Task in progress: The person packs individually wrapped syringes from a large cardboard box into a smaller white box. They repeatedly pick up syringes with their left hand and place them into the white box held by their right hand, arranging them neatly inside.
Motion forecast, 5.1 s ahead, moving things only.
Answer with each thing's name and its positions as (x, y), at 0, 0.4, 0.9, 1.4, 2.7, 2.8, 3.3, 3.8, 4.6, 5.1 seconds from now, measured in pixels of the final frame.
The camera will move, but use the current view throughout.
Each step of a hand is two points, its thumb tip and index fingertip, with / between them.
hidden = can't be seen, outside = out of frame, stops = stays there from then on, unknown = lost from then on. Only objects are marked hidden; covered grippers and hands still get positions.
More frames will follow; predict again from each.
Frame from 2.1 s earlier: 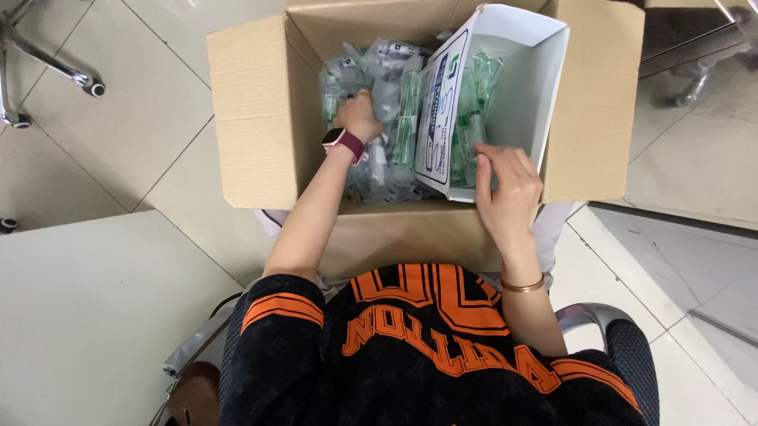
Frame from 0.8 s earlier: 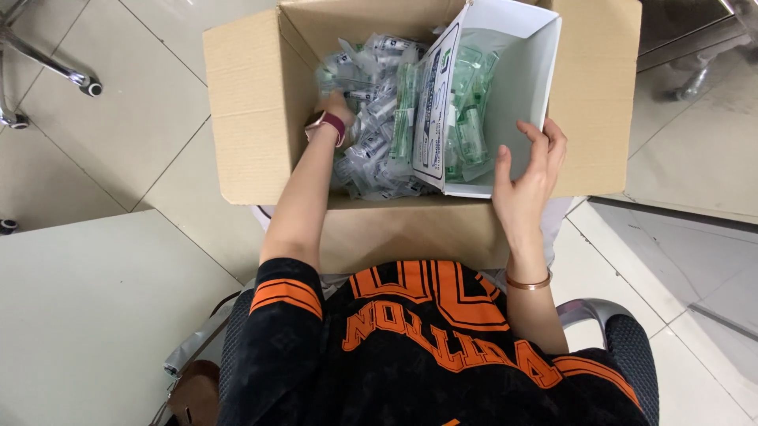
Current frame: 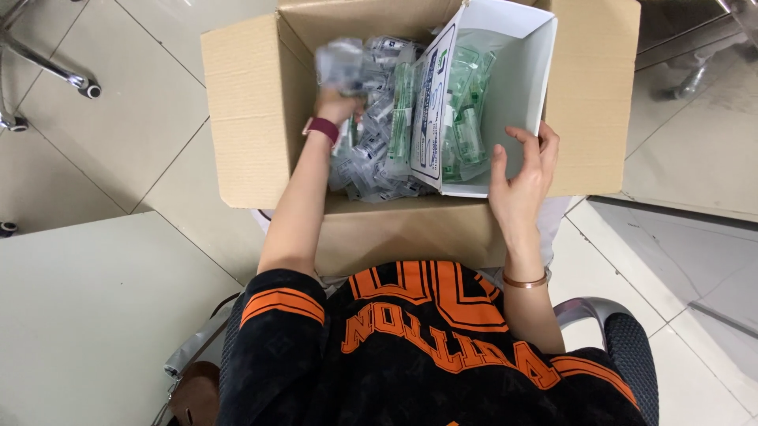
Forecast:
green wrapped syringe: (346, 106) (362, 97) (517, 98) (490, 101) (490, 101) (490, 101) (490, 101) (490, 101) hidden hidden
green wrapped syringe: hidden (347, 103) (383, 115) (427, 106) (469, 114) (469, 114) (469, 114) (469, 114) hidden hidden
green wrapped syringe: hidden hidden (327, 105) (327, 105) (332, 96) (333, 89) (343, 100) (334, 76) (413, 171) (480, 120)
left hand: (365, 101)/(359, 90) (356, 77)/(365, 59) (408, 100)/(417, 71) (426, 97)/(451, 83) (340, 110)/(337, 103) (342, 105)/(338, 100) (358, 128)/(333, 116) (342, 93)/(330, 89) (462, 90)/(433, 90) (564, 77)/(539, 57)
right hand: (499, 149)/(508, 132) (501, 149)/(512, 127) (531, 143)/(543, 113) (446, 169)/(468, 127) (499, 143)/(520, 112) (500, 143)/(516, 114) (500, 141)/(515, 114) (500, 142)/(513, 117) stops

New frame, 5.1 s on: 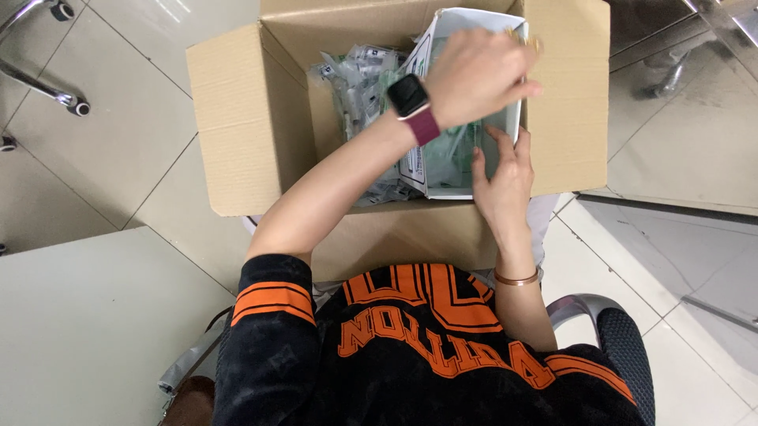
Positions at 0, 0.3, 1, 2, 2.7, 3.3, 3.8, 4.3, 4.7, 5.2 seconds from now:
green wrapped syringe: hidden hidden (334, 114) (462, 136) (463, 135) (463, 135) (463, 135) (463, 135) hidden hidden
green wrapped syringe: hidden hidden hidden hidden hidden hidden (346, 113) (366, 124) (450, 145) (457, 130)
green wrapped syringe: hidden hidden hidden hidden hidden hidden (328, 116) (333, 80) (421, 94) (429, 92)
left hand: (538, 89)/(514, 71) (501, 130)/(488, 107) (328, 83)/(337, 73) (466, 185)/(471, 167) (374, 108)/(353, 76) (349, 123)/(321, 104) (356, 128)/(344, 115) (338, 81)/(333, 66) (437, 108)/(433, 54) (443, 91)/(432, 45)
right hand: (479, 152)/(490, 128) (480, 153)/(490, 134) (479, 153)/(488, 134) (498, 156)/(490, 133) (492, 152)/(489, 134) (490, 151)/(488, 135) stops

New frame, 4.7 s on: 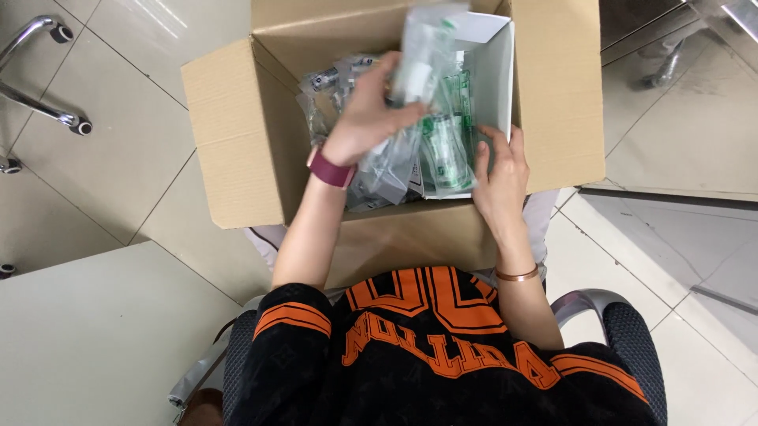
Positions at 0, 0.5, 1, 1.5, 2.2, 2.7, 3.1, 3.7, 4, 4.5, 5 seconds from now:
green wrapped syringe: (444, 144) (451, 128) hidden hidden hidden hidden hidden hidden hidden hidden hidden
green wrapped syringe: (412, 95) (420, 92) (426, 111) (449, 122) (436, 139) (436, 139) (436, 139) (436, 139) hidden hidden hidden
green wrapped syringe: hidden hidden hidden hidden hidden (333, 111) (337, 109) (336, 81) (409, 91) (463, 108) hidden
green wrapped syringe: hidden hidden hidden hidden hidden hidden hidden (328, 104) (378, 121) (422, 107) (442, 102)
left hand: (428, 108)/(422, 53) (434, 91)/(420, 45) (457, 87)/(416, 15) (457, 170)/(460, 175) (331, 95)/(315, 97) (352, 110)/(308, 108) (350, 120)/(313, 110) (338, 50)/(340, 49) (408, 49)/(408, 31) (452, 60)/(431, 30) (464, 140)/(469, 142)

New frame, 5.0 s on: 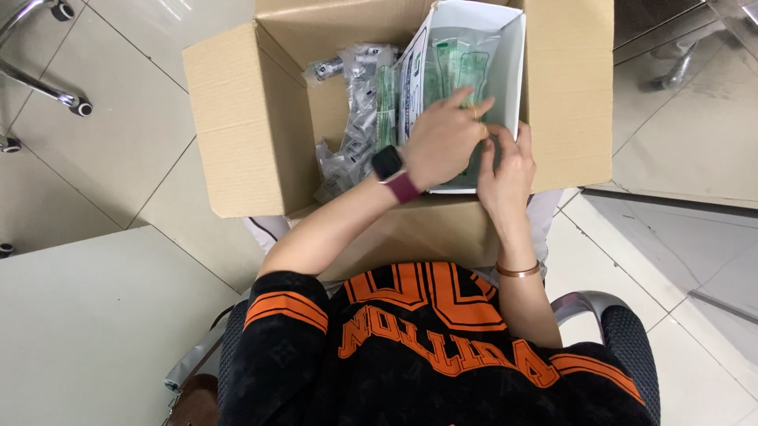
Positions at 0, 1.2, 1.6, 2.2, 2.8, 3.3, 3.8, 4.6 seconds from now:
green wrapped syringe: (451, 97) (453, 116) (453, 116) (453, 116) hidden hidden hidden hidden
green wrapped syringe: hidden hidden (333, 124) (396, 37) (464, 100) stops
blue wrapped syringe: (328, 69) (334, 81) (342, 94) (344, 53) (339, 52) (321, 89) stops
left hand: (472, 136)/(476, 139) (340, 102)/(325, 81) (346, 113)/(337, 102) (364, 88)/(364, 81) (338, 85)/(326, 98) (367, 116)/(351, 116) (363, 92)/(361, 81) (329, 113)/(319, 99)
right hand: (490, 142)/(488, 129) (494, 145)/(490, 133) (490, 146)/(490, 133) (487, 144)/(489, 132) (464, 151)/(493, 128) (475, 147)/(488, 130) stops

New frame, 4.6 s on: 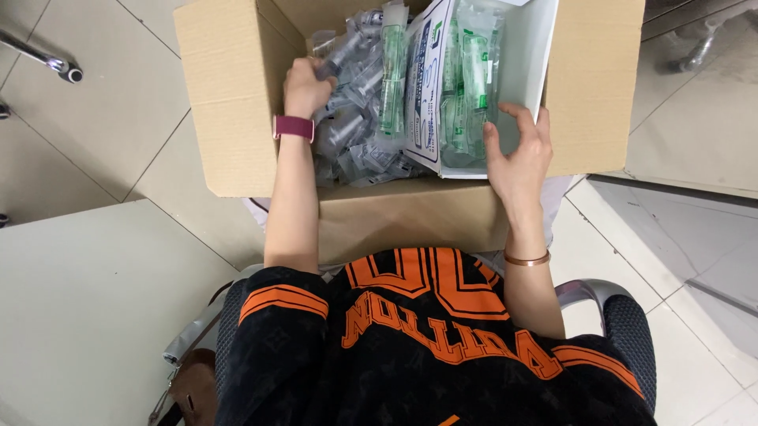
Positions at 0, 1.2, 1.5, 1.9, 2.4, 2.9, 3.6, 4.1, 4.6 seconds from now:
blue wrapped syringe: (340, 57) (416, 37) (308, 34) (324, 69) stops
green wrapped syringe: hidden hidden (347, 66) (349, 61) (345, 67) (350, 73) (344, 92) (382, 48) (457, 64)
green wrapped syringe: hidden hidden hidden hidden hidden hidden (341, 114) (364, 127) (415, 115)
left hand: (332, 83)/(321, 67) (410, 86)/(425, 77) (319, 68)/(297, 49) (348, 87)/(345, 66) (353, 75)/(354, 72) (354, 79)/(332, 62) (361, 88)/(346, 74) (373, 27)/outside (426, 10)/outside

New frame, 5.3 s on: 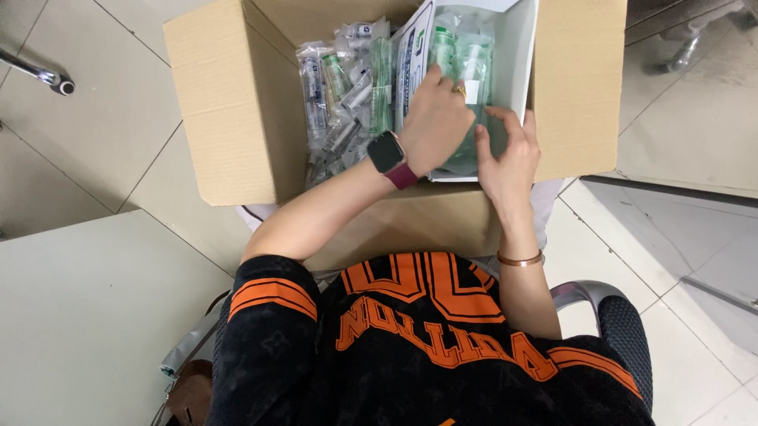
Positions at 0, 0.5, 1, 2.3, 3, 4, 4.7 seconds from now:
green wrapped syringe: (336, 78) (336, 78) (339, 76) (479, 83) stops
green wrapped syringe: hidden hidden hidden (341, 72) (330, 53) (453, 106) (453, 106)
left hand: (458, 115)/(453, 116) (327, 7)/(329, 15) (341, 90)/(315, 59) (359, 76)/(348, 76) (310, 25)/(315, 24) (337, 118)/(333, 111) (338, 166)/(337, 150)

